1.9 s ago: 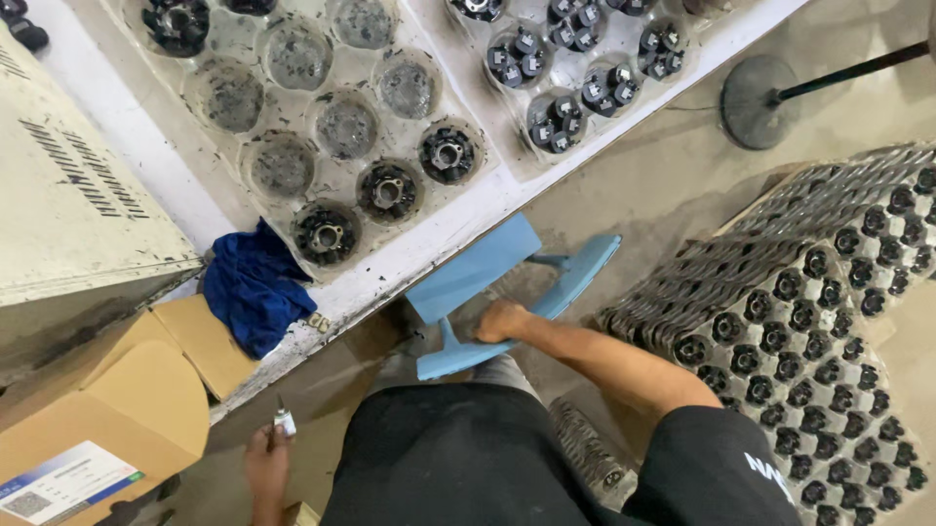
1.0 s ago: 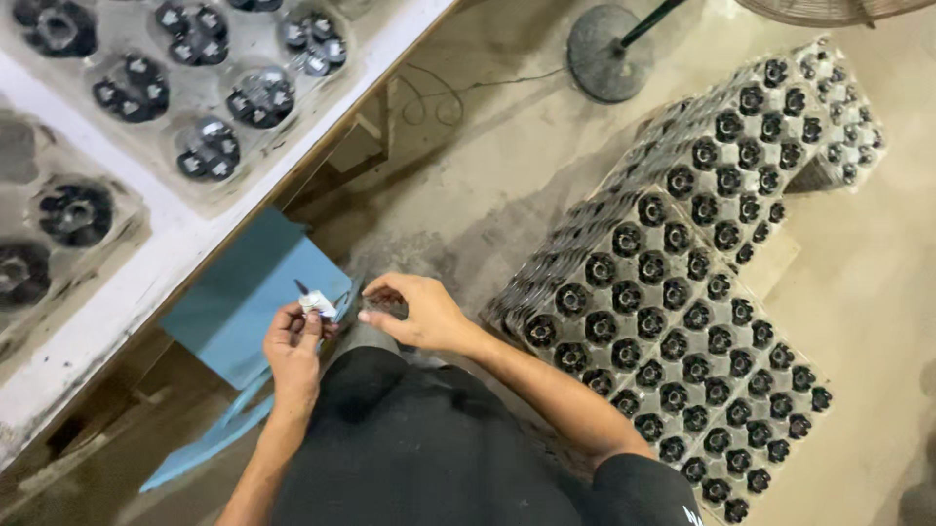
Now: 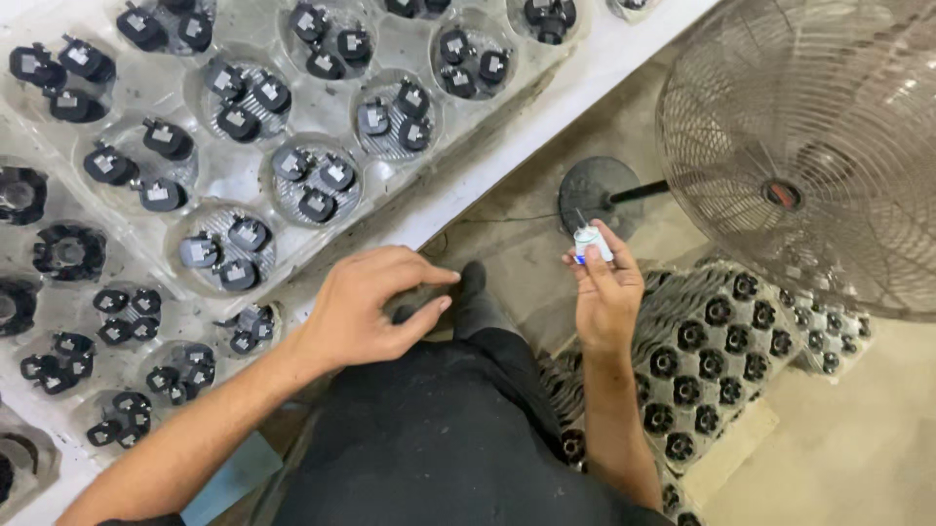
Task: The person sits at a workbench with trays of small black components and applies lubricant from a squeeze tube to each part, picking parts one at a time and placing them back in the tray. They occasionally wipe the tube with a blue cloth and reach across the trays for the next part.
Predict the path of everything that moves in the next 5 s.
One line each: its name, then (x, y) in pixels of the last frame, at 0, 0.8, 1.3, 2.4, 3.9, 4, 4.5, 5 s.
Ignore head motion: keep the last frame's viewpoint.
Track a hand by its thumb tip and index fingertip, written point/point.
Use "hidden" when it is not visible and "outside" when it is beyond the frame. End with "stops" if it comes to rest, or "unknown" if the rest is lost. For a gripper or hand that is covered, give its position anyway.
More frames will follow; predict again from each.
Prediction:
white squeeze tube with black nozzle: (591, 243) outside outside (600, 27) (594, 25) (594, 26) (594, 11) (601, 23)
small black component: hidden (521, 35) (486, 11) (502, 22) (498, 30) (499, 36) (514, 41) (527, 38)
left hand: (440, 304)/(449, 280) (507, 57)/(511, 50) (495, 24)/outside (502, 47)/outside (513, 59)/outside (515, 61)/(488, 1) (526, 59)/(506, 14) (532, 52)/(528, 16)
right hand: (595, 250)/(597, 225) outside (588, 3)/outside (585, 35)/(625, 13) (592, 18)/(610, 11) (590, 18)/(611, 13) (586, 11)/outside (595, 25)/(623, 12)

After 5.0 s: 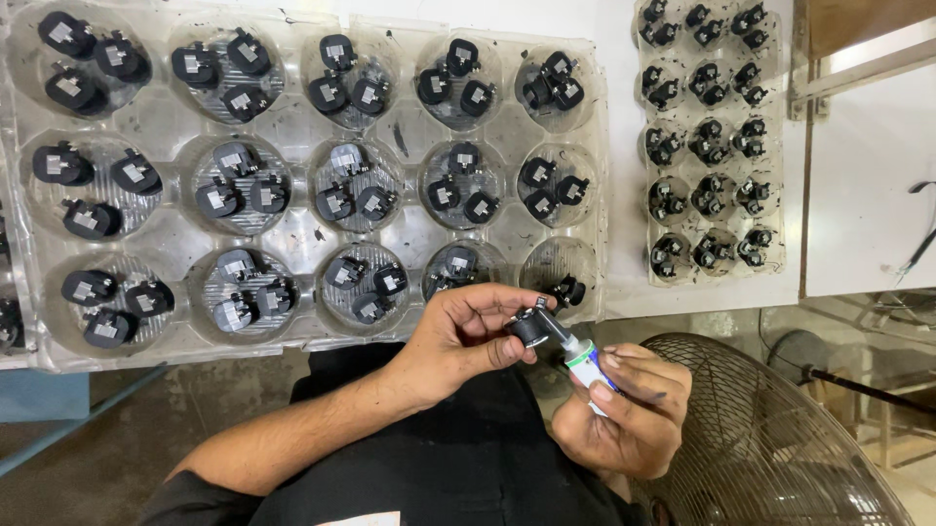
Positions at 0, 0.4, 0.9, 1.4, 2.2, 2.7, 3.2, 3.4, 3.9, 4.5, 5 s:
white squeeze tube with black nozzle: (588, 370) (586, 368) (585, 373) (675, 386) (711, 394) (668, 388) (652, 386) (647, 389) stops
small black component: (529, 324) (528, 322) (519, 324) (550, 254) stops
small black component: (554, 296) (554, 296) (554, 296) (554, 296) (550, 297) (591, 322) (594, 332) (592, 333) (594, 334) (589, 331) (585, 325)
left hand: (522, 345)/(547, 301) (516, 341)/(540, 298) (495, 331)/(544, 311) (525, 267)/(556, 240) (547, 300)/(546, 251) (579, 338)/(596, 303) (568, 341)/(593, 298) (561, 344)/(593, 299) (573, 352)/(594, 304) (573, 349)/(590, 300) (573, 346)/(585, 296)
right hand: (586, 360)/(605, 385) (583, 354)/(599, 382) (587, 363)/(600, 384) (662, 377)/(698, 396) (711, 389)/(732, 409) (654, 387)/(698, 392) (637, 379)/(669, 396) (638, 382)/(668, 403) (639, 384)/(657, 405) (633, 380)/(648, 402) (636, 381)/(648, 401)

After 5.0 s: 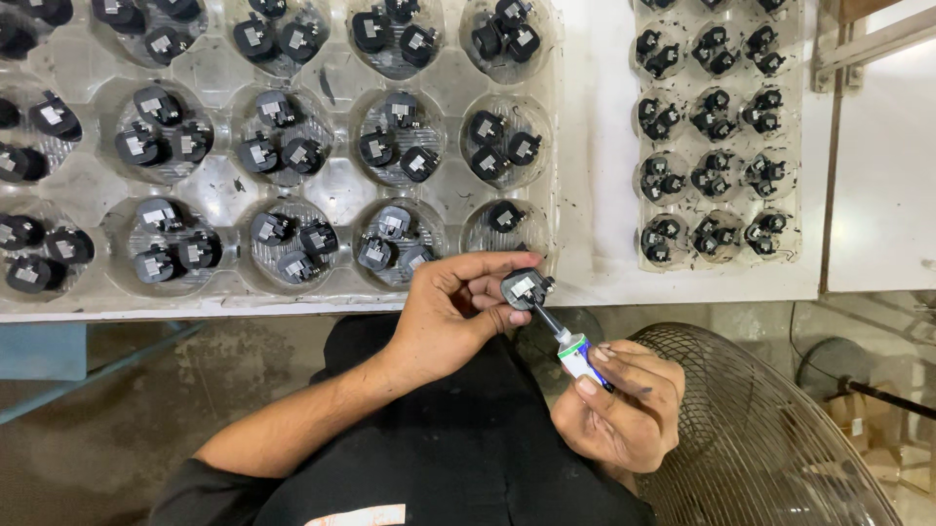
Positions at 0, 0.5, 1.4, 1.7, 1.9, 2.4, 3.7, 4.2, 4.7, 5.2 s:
white squeeze tube with black nozzle: (581, 362) (612, 364) (601, 361) (603, 356) (649, 362) (635, 340) (653, 346) (617, 371) (589, 368) (575, 360)
small black component: (524, 288) (544, 308) (543, 313) (544, 307) (511, 256) (478, 253) hidden hidden hidden hidden
small black component: (526, 254) (526, 254) (526, 254) (526, 254) (526, 254) (526, 254) (523, 252) (534, 294) (525, 293) (516, 284)
left hand: (519, 315)/(534, 261) (535, 325)/(553, 283) (531, 319)/(565, 303) (528, 311)/(564, 298) (505, 279)/(509, 232) (481, 272)/(462, 241) (529, 278)/(532, 228) (539, 323)/(546, 263) (510, 308)/(534, 262) (512, 306)/(526, 256)
right hand: (580, 353)/(586, 372) (602, 362)/(629, 381) (609, 357)/(615, 373) (606, 350)/(615, 367) (635, 358)/(669, 374) (619, 336)/(656, 349) (635, 344)/(678, 355) (599, 369)/(642, 386) (574, 355)/(603, 379) (570, 342)/(586, 370)

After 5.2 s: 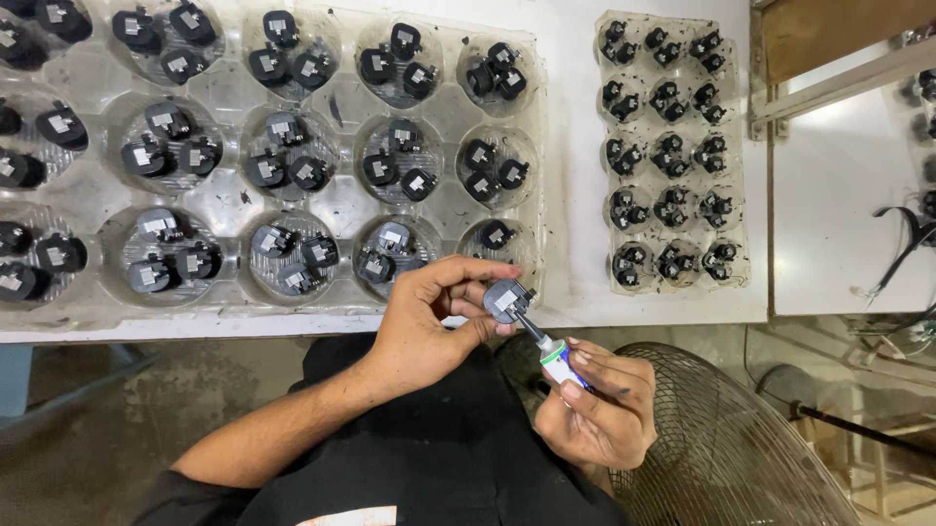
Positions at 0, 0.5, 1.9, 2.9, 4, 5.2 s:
white squeeze tube with black nozzle: (563, 368) (560, 362) (573, 356) (625, 359) (603, 366) (367, 351)
small black component: (506, 300) (505, 291) (516, 313) (511, 280) stops
small black component: (510, 83) (510, 83) (510, 83) (510, 83) hidden (228, 291)
left hand: (502, 320)/(515, 274) (497, 317)/(512, 269) (503, 321)/(532, 304) (501, 286)/(502, 276) (515, 112)/(540, 87) (274, 320)/(276, 269)
right hand: (557, 352)/(573, 377) (555, 346)/(568, 370) (562, 342)/(581, 367) (612, 348)/(642, 364) (593, 359)/(625, 371) (356, 351)/(387, 353)

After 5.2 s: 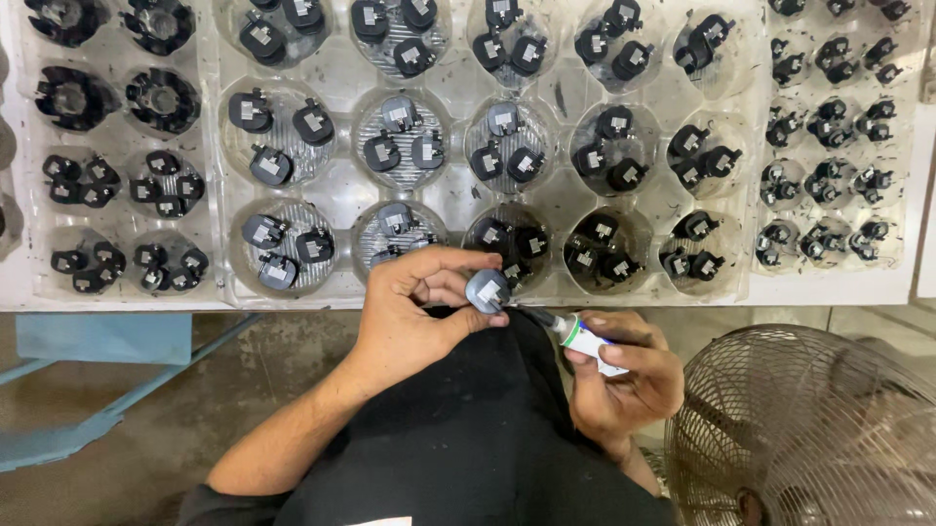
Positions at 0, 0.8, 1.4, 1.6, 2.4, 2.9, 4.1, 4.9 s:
white squeeze tube with black nozzle: (588, 343) (576, 369) (584, 365) (585, 363) (609, 353) (597, 343) (711, 362) (744, 328)
small black component: (488, 291) (500, 310) (507, 305) (508, 302) (526, 310) (522, 303) (617, 127) (733, 67)
left hand: (494, 311)/(497, 262) (500, 330)/(509, 274) (511, 331)/(519, 274) (512, 326)/(519, 268) (529, 334)/(538, 282) (523, 327)/(540, 284) (586, 165)/(596, 109) (680, 92)/(694, 61)
right hand: (573, 342)/(614, 347) (571, 362)/(590, 385) (585, 362)/(598, 382) (584, 357)/(599, 378) (599, 349)/(626, 369) (596, 337)/(608, 358) (696, 352)/(739, 370) (721, 325)/(772, 338)

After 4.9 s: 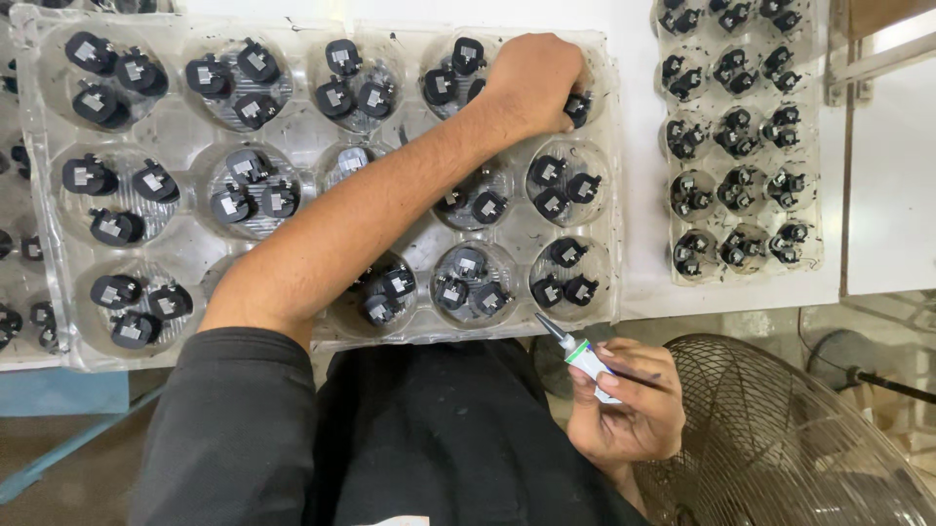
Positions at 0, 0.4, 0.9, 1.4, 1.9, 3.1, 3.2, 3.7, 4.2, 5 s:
white squeeze tube with black nozzle: (591, 365) (578, 365) (575, 366) (567, 358) (557, 359) (464, 426) (474, 426) (450, 423) (450, 419) (456, 407)
small black component: hidden hidden hidden (569, 106) (445, 299) (376, 365) (373, 369) (373, 368) (377, 361) (385, 356)
left hand: (561, 124)/(569, 94) (558, 112)/(576, 91) (551, 86)/(560, 37) (571, 137)/(580, 93) (449, 326)/(456, 270) (389, 373)/(378, 332) (386, 378)/(376, 337) (386, 384)/(381, 334) (393, 382)/(387, 328) (399, 381)/(395, 324)
right hand: (573, 362)/(612, 376) (562, 363)/(601, 373) (558, 363)/(591, 371) (552, 360)/(590, 366) (540, 360)/(583, 368) (454, 419)/(478, 444) (462, 418)/(485, 447) (444, 412)/(455, 442) (452, 414)/(452, 435) (447, 400)/(464, 425)

